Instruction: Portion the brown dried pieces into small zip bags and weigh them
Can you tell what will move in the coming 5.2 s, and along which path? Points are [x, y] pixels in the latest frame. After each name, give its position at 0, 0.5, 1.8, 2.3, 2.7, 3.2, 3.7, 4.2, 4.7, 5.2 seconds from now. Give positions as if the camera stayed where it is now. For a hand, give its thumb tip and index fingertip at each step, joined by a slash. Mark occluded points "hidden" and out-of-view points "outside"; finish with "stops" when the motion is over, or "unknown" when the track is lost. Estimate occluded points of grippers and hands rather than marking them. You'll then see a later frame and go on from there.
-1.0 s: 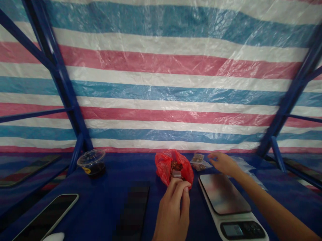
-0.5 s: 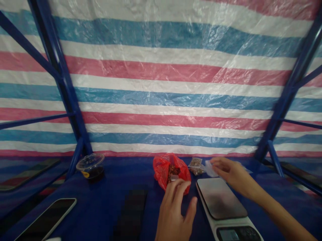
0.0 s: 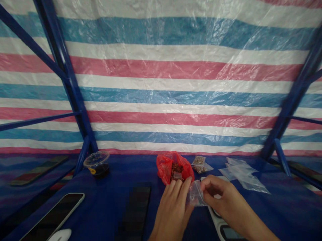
small clear zip bag: [196, 193] [188, 199] [162, 180] [162, 180] [163, 181] [168, 183] [168, 186] [169, 186] [169, 188] [166, 183]
small clear plastic scoop cup: [178, 175] [178, 175] [176, 172] [175, 172] [173, 171] [172, 176] [172, 179] [172, 179] [172, 182] [179, 165]
left hand: [193, 202]/[191, 179] [187, 198]/[189, 189] [167, 169]/[171, 176] [167, 172]/[166, 172] [168, 178]/[166, 172] [171, 183]/[170, 171] [175, 182]/[174, 174] [177, 182]/[175, 173] [180, 183]/[176, 178] [173, 177]/[173, 180]
right hand: [201, 192]/[201, 193] [193, 188]/[188, 187] [181, 173]/[174, 171] [180, 175]/[173, 171] [177, 175]/[171, 171] [175, 180]/[168, 177] [179, 183]/[169, 184] [181, 180]/[167, 185] [182, 183]/[171, 187] [183, 166]/[173, 166]

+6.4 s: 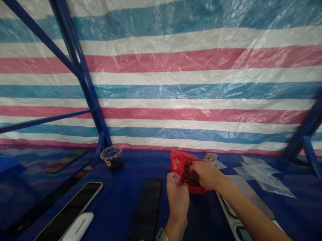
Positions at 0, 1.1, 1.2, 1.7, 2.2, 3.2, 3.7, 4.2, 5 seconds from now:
small clear zip bag: [176, 179] [175, 174] [177, 176] [180, 178] [179, 180] [183, 189] [183, 191] [184, 184] [175, 177]
small clear plastic scoop cup: [193, 174] [188, 166] [184, 168] [185, 172] [184, 172] [186, 172] [187, 173] [190, 170] [188, 167]
left hand: [184, 186]/[181, 175] [180, 174]/[178, 169] [180, 174]/[179, 169] [185, 178]/[185, 167] [188, 178]/[184, 167] [195, 176]/[194, 168] [186, 167]/[190, 168] [193, 191]/[197, 174] [182, 176]/[178, 180]
right hand: [202, 177]/[191, 176] [191, 172]/[186, 167] [188, 173]/[183, 169] [192, 175]/[184, 170] [193, 175]/[185, 176] [195, 175]/[180, 179] [188, 179]/[180, 180] [197, 173]/[187, 177] [196, 172]/[187, 164]

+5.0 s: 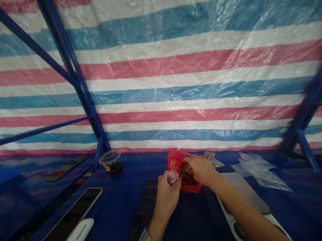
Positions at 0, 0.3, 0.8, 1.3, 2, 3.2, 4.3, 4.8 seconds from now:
small clear zip bag: [173, 178] [174, 176] [169, 174] [168, 176] [170, 176] [173, 182] [166, 172] [168, 172]
small clear plastic scoop cup: [187, 167] [186, 169] [185, 173] [186, 174] [187, 175] [177, 173] hidden hidden
left hand: [180, 177]/[177, 180] [177, 178]/[177, 178] [177, 174]/[177, 172] [178, 175]/[175, 175] [179, 172]/[176, 174] [176, 178]/[178, 176] [168, 170]/[169, 171] [172, 172]/[170, 172]
right hand: [194, 171]/[185, 164] [195, 170]/[187, 166] [190, 174]/[184, 172] [192, 176]/[183, 176] [191, 179]/[183, 178] [185, 174]/[178, 175] [194, 163]/[186, 158] [188, 168]/[186, 163]

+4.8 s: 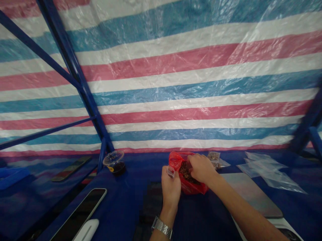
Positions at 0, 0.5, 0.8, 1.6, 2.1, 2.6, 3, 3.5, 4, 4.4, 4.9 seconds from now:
small clear zip bag: [171, 173] [169, 173] [169, 173] [170, 172] [176, 175] [178, 177] [180, 178] [180, 179] [170, 168] [172, 171] [177, 170]
small clear plastic scoop cup: hidden [188, 169] [187, 170] [190, 163] [180, 170] [180, 171] [182, 172] [185, 167] [185, 171] hidden hidden
left hand: [175, 172]/[174, 172] [175, 170]/[172, 171] [176, 167]/[172, 172] [178, 164]/[176, 171] [178, 171]/[179, 168] [182, 174]/[181, 171] [188, 174]/[185, 167] [188, 175]/[186, 166] [174, 167]/[169, 157] [175, 168]/[170, 157] [180, 169]/[174, 156]
right hand: [192, 168]/[189, 163] [194, 172]/[185, 169] [191, 174]/[185, 173] [193, 167]/[187, 166] [185, 171]/[180, 172] [187, 174]/[178, 173] [187, 173]/[176, 175] [193, 171]/[183, 172] [186, 166]/[181, 161] [182, 169]/[172, 170] [184, 168]/[179, 172]

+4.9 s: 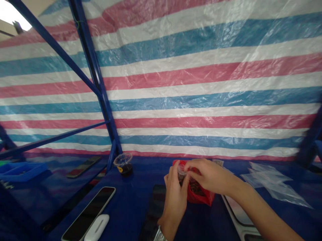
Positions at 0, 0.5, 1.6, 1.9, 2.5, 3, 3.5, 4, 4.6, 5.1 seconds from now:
small clear zip bag: [183, 174] [199, 186] [203, 188] [204, 190] [204, 178] [208, 192] [246, 200] stops
left hand: [185, 174]/[180, 161] [199, 177]/[198, 176] [197, 184]/[206, 184] [195, 183]/[207, 187] [198, 180]/[199, 168] [199, 178]/[207, 186] [200, 181]/[208, 182] [212, 223]/[225, 223] [222, 228]/[241, 231] [218, 224]/[236, 229]
right hand: [190, 172]/[185, 176] [199, 171]/[200, 175] [200, 176]/[196, 172] [199, 177]/[196, 173] [206, 175]/[206, 180] [212, 180]/[214, 187] [251, 186]/[255, 194] [262, 185]/[261, 190] [258, 186]/[254, 187] [251, 172]/[246, 172]

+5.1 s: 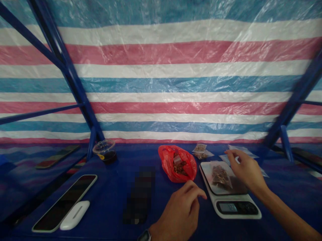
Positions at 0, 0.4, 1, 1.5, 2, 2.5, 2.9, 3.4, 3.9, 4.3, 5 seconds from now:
small clear zip bag: [220, 176] [220, 176] [220, 176] [220, 176] [220, 176] [194, 170] [186, 171] stops
left hand: [195, 198]/[210, 201] [187, 202]/[200, 205] [206, 199]/[223, 202] [202, 198]/[217, 203] [180, 179]/[180, 171] [189, 174]/[191, 172] [186, 171]/[190, 171] [181, 172]/[184, 168] [184, 169]/[191, 173] [183, 169]/[191, 172] [182, 172]/[191, 171]
right hand: [228, 154]/[224, 154] [234, 161]/[228, 160] [244, 170]/[239, 170] [235, 167]/[231, 167] [221, 162]/[220, 165] [191, 155]/[188, 156] [181, 158]/[179, 160] [180, 158]/[177, 160] [180, 159]/[176, 161] [179, 160]/[174, 157] [181, 161]/[177, 157]

